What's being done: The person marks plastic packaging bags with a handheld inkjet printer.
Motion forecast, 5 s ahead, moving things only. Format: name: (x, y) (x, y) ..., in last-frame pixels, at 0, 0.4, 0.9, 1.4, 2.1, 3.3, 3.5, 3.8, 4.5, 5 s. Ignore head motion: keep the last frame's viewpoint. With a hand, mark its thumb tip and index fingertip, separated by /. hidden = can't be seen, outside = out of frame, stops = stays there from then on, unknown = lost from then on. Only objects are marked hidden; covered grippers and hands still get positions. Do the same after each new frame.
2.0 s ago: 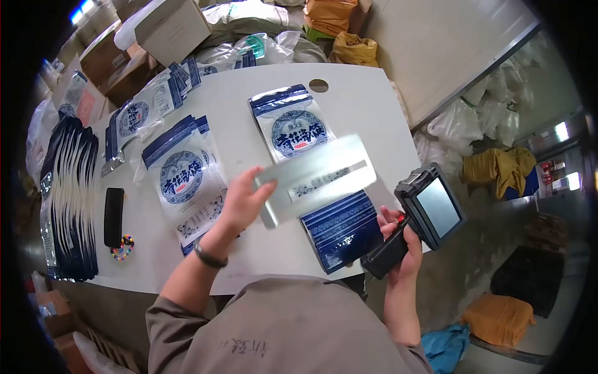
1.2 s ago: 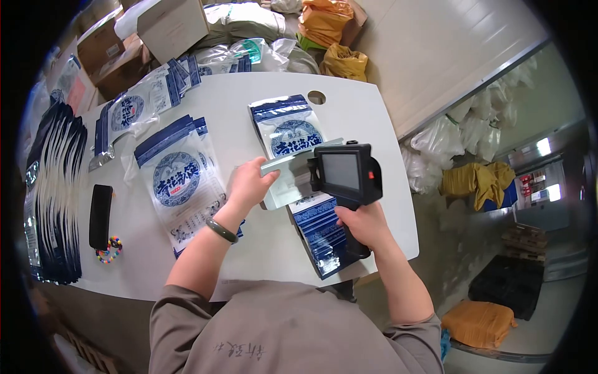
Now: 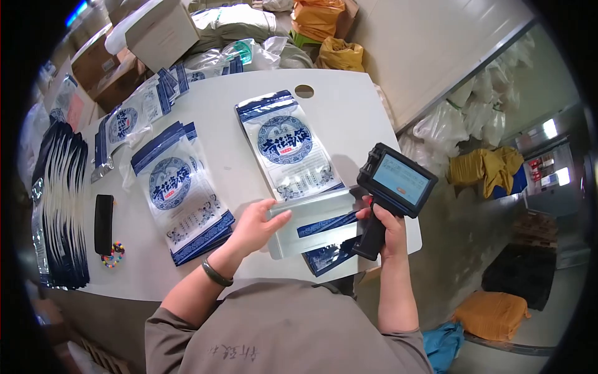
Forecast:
black handheld inkjet printer: (392, 190) (391, 203) (397, 209) (401, 208) (397, 203) (333, 180) (315, 179) (324, 170) (385, 202) (383, 208)
slotted metal guide plate: (316, 223) (313, 229) (325, 237) (329, 234) (316, 239) (292, 176) (287, 177) (292, 177) (310, 242) (309, 241)
blue and white plastic bag: (289, 150) (292, 152) (295, 159) (209, 156) (176, 192) stops
left hand: (287, 213)/(281, 209) (282, 170)/(268, 179) (285, 176)/(269, 192) (193, 183)/(180, 168) (259, 231)/(259, 217) (270, 170)/(262, 164) (269, 170)/(261, 163) (268, 170)/(262, 163) (279, 227)/(274, 224) (278, 163)/(265, 175)
right hand: (378, 206)/(373, 194) (376, 217)/(370, 208) (382, 225)/(378, 212) (386, 224)/(381, 210) (381, 225)/(376, 207) (327, 208)/(326, 203) (312, 210)/(315, 206) (330, 196)/(333, 197) (373, 223)/(366, 207) (368, 226)/(361, 214)

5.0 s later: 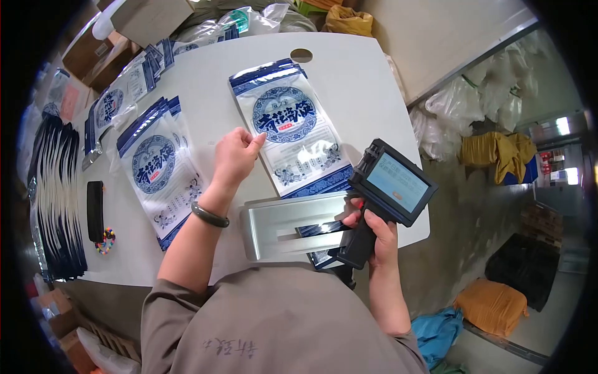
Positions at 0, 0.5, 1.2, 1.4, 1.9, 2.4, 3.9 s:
black handheld inkjet printer: (388, 193) (385, 191) (383, 192) (383, 192) (386, 194) (392, 194) (314, 147)
slotted metal guide plate: (299, 227) (296, 228) (299, 227) (302, 228) (297, 227) (300, 234) (270, 156)
blue and white plastic bag: (291, 129) (288, 128) (167, 174) (158, 179) stops
blue and white plastic bag: hidden hidden (258, 130) (258, 130) (273, 126) (273, 117) (273, 117)
left hand: (266, 136)/(253, 149) (260, 135)/(251, 146) (140, 184)/(142, 186) (135, 190)/(128, 189) (257, 165)/(247, 147) (267, 224)/(262, 210) (250, 149)/(245, 145)
right hand: (368, 213)/(362, 198) (368, 212)/(361, 198) (372, 211)/(358, 201) (371, 210)/(360, 199) (371, 214)/(359, 203) (376, 216)/(361, 203) (314, 187)/(316, 173)

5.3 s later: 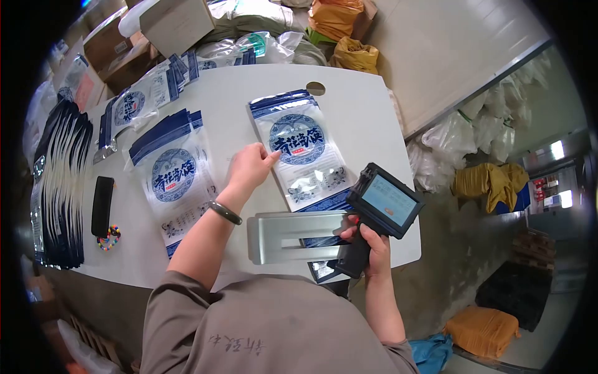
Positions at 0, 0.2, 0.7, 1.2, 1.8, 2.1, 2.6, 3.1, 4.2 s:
black handheld inkjet printer: (380, 209) (381, 209) (377, 209) (376, 210) (377, 209) (380, 210) (388, 213) (382, 210) (320, 173)
slotted metal guide plate: (300, 237) (299, 238) (299, 239) (302, 238) (299, 237) (300, 241) (299, 172) (303, 172) (285, 178)
blue and white plastic bag: (301, 151) (302, 151) (184, 183) (170, 188) (174, 175) stops
left hand: (278, 152)/(262, 162) (278, 149)/(264, 161) (159, 188)/(156, 192) (143, 199)/(138, 201) (230, 216)/(227, 179) (277, 226)/(273, 202) (262, 168)/(258, 170) (281, 162)/(271, 161) (276, 162)/(268, 165)
right hand: (363, 227)/(358, 214) (364, 227)/(358, 215) (367, 225)/(356, 217) (369, 224)/(355, 217) (368, 224)/(356, 217) (366, 227)/(356, 217) (373, 228)/(361, 219) (368, 226)/(356, 218) (323, 201)/(327, 205)

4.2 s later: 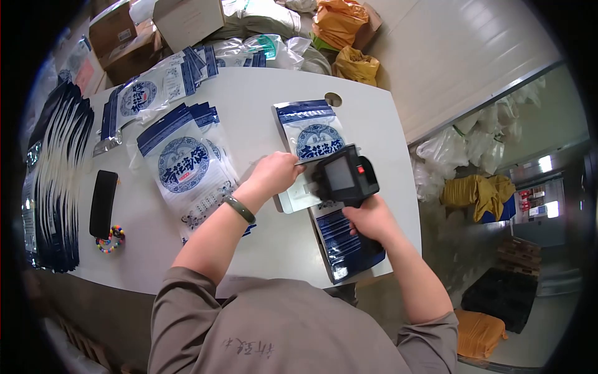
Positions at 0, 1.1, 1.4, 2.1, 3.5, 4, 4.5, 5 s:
black handheld inkjet printer: (345, 182) (402, 222) (399, 221) (398, 222) (402, 221) (401, 220) (381, 194) (333, 184)
slotted metal guide plate: (307, 184) (329, 242) (326, 242) (330, 244) (327, 182) (323, 179) (319, 180) (309, 180)
blue and white plastic bag: (320, 147) (326, 158) (326, 158) (325, 154) (193, 176) stops
left hand: (301, 168)/(291, 171) (307, 161)/(287, 168) (304, 160)/(288, 168) (299, 156)/(294, 160) (304, 170)/(296, 167) (302, 167)/(290, 167) stops
right hand: (348, 208)/(350, 212) (387, 234)/(379, 223) (385, 234)/(378, 224) (386, 234)/(376, 224) (388, 233)/(378, 224) (388, 233)/(379, 224) (367, 217)/(364, 214) (336, 213)/(338, 217)

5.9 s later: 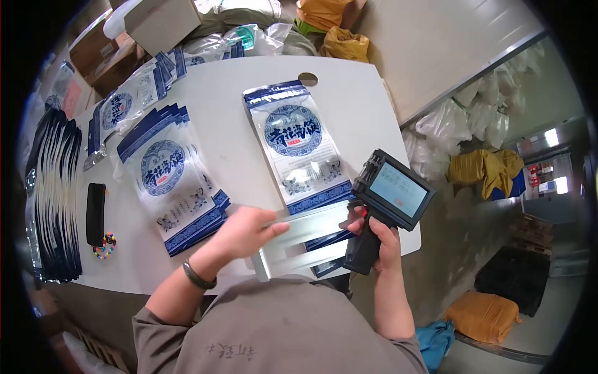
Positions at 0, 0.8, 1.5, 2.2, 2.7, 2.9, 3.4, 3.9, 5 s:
black handheld inkjet printer: (387, 199) (384, 200) (381, 201) (380, 205) (384, 203) (383, 201) (381, 195) (343, 164) (395, 187)
slotted metal guide plate: (305, 240) (305, 236) (306, 236) (303, 235) (297, 159) (298, 159) (299, 161) (292, 162) (302, 219)
blue and white plastic bag: (296, 142) (295, 148) (163, 174) (166, 179) stops
left hand: (283, 220)/(265, 226) (274, 152)/(260, 166) (139, 184)/(130, 173) (274, 221)/(265, 216) (267, 146)/(262, 145) (268, 148)/(261, 148) (269, 149)/(258, 150) (269, 149)/(258, 152) (276, 200)/(265, 202)
right hand: (373, 220)/(365, 205) (370, 218)/(363, 205) (374, 217)/(359, 209) (372, 219)/(358, 210) (371, 216)/(359, 209) (369, 217)/(357, 210) (365, 215)/(356, 207) (333, 196)/(333, 190) (377, 206)/(371, 192)

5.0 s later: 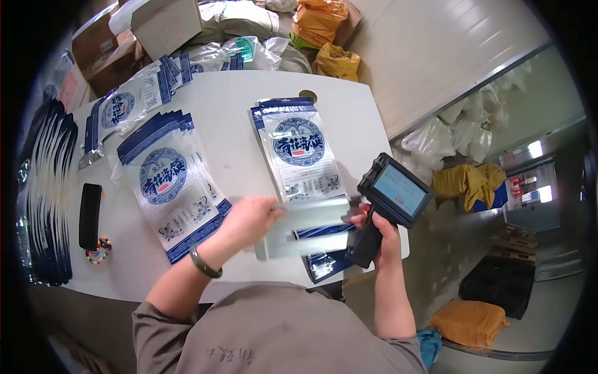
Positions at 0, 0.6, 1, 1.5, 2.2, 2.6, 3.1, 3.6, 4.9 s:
black handheld inkjet printer: (390, 199) (386, 214) (386, 213) (385, 212) (382, 213) (383, 213) (382, 214) (384, 213) (379, 196)
slotted metal guide plate: (306, 228) (316, 242) (318, 242) (316, 242) (317, 242) (317, 241) (318, 240) (315, 242) (300, 177)
blue and white plastic bag: (302, 152) (302, 152) (307, 163) (288, 164) (165, 185) (165, 185) (175, 195) (172, 190) (172, 190)
left hand: (282, 210)/(270, 212) (291, 197)/(280, 209) (284, 171)/(270, 182) (252, 167)/(239, 144) (253, 197)/(248, 195) (151, 154)/(128, 153) (139, 177)/(129, 159) (172, 164)/(164, 147) (271, 168)/(264, 166)
right hand: (374, 216)/(368, 204) (376, 229)/(367, 221) (375, 229)/(365, 220) (376, 227)/(365, 219) (377, 227)/(361, 221) (377, 226)/(363, 219) (377, 226)/(362, 219) (376, 227)/(363, 220) (365, 217)/(357, 209)

